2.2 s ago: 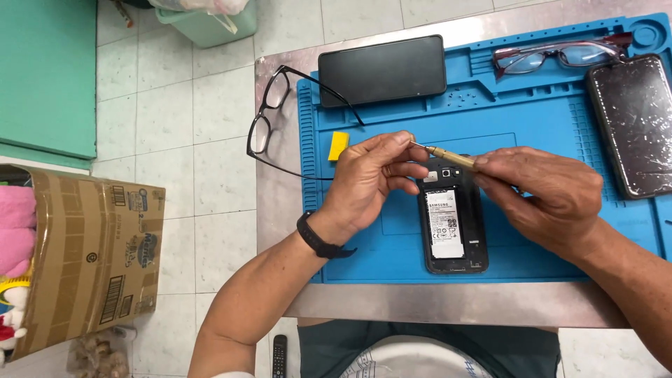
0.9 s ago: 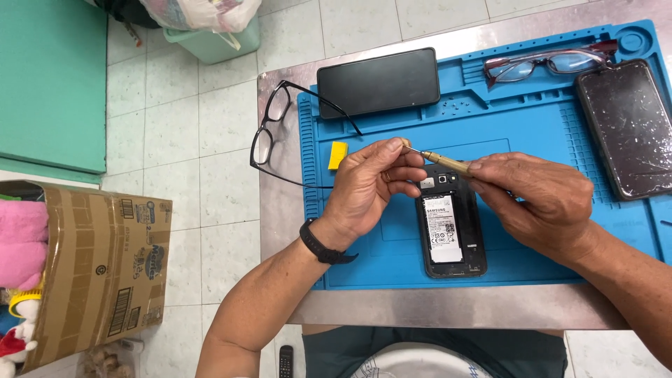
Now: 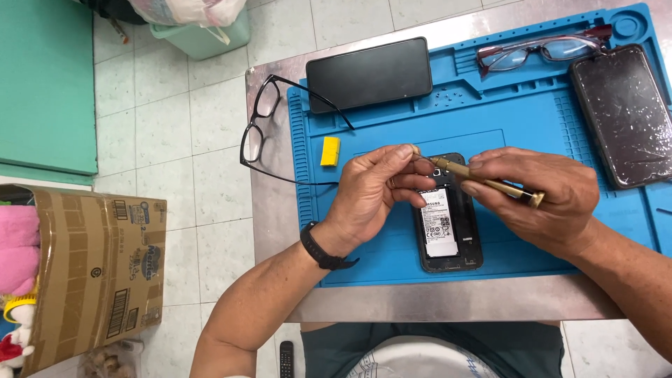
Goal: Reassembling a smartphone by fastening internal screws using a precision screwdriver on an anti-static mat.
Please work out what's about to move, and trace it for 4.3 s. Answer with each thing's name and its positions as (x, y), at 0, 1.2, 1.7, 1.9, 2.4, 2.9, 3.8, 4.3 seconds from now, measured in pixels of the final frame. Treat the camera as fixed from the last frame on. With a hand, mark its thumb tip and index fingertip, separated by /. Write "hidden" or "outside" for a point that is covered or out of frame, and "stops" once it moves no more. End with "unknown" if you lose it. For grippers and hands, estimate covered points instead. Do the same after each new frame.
gold precision screwdriver: (481, 178) (522, 148) (518, 149) (515, 150) (506, 146) (488, 134) (474, 144) (480, 147)
left hand: (406, 153)/(421, 154) (409, 155)/(416, 150) (413, 164)/(417, 156) (413, 163)/(417, 156) (414, 165)/(417, 157) (418, 167)/(419, 156) (498, 150)/(494, 131) (490, 144)/(515, 114)
right hand: (463, 183)/(473, 174) (497, 150)/(516, 133) (491, 151)/(508, 142) (488, 152)/(506, 143) (480, 147)/(496, 138) (462, 139)/(475, 131) (449, 142)/(486, 163) (454, 143)/(475, 148)

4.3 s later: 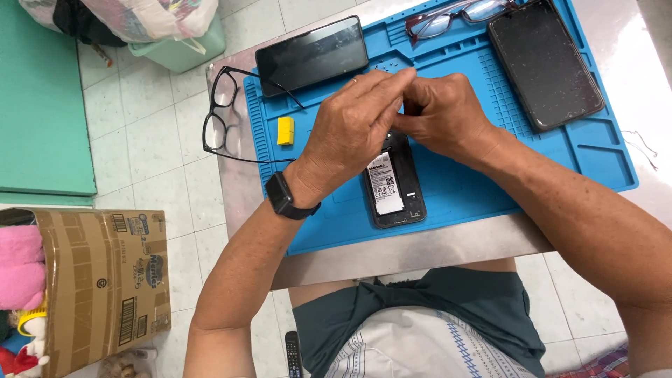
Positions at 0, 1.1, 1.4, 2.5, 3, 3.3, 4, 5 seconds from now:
gold precision screwdriver: (400, 105) (439, 53) (437, 55) (415, 88) (415, 104) stops
left hand: (399, 98)/(410, 67) (363, 101)/(364, 95) (361, 102)/(363, 96) (344, 96)/(352, 91) (349, 115)/(356, 117) (349, 118)/(356, 120) (363, 128)/(360, 123) (363, 124)/(359, 135)
right hand: (387, 108)/(403, 109) (424, 52)/(421, 51) (420, 52)/(418, 53) (411, 84)/(415, 86) (406, 101)/(414, 102) (405, 103)/(412, 104) stops

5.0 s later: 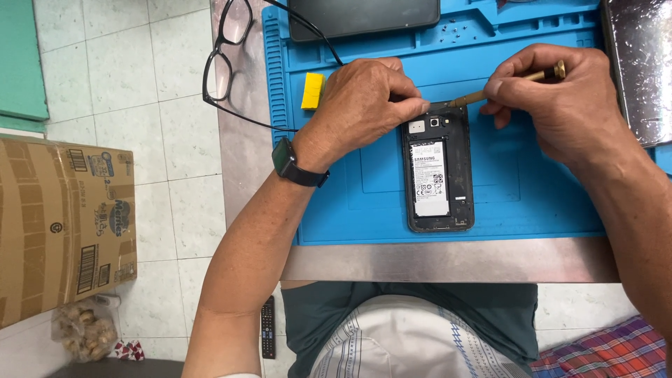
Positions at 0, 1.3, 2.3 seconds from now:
gold precision screwdriver: (498, 89) (494, 92) (478, 100)
left hand: (423, 102)/(412, 113) (420, 101)/(413, 112) (434, 114)/(450, 106)
right hand: (484, 84)/(491, 90) (480, 90)/(488, 94) (463, 97)/(457, 85)

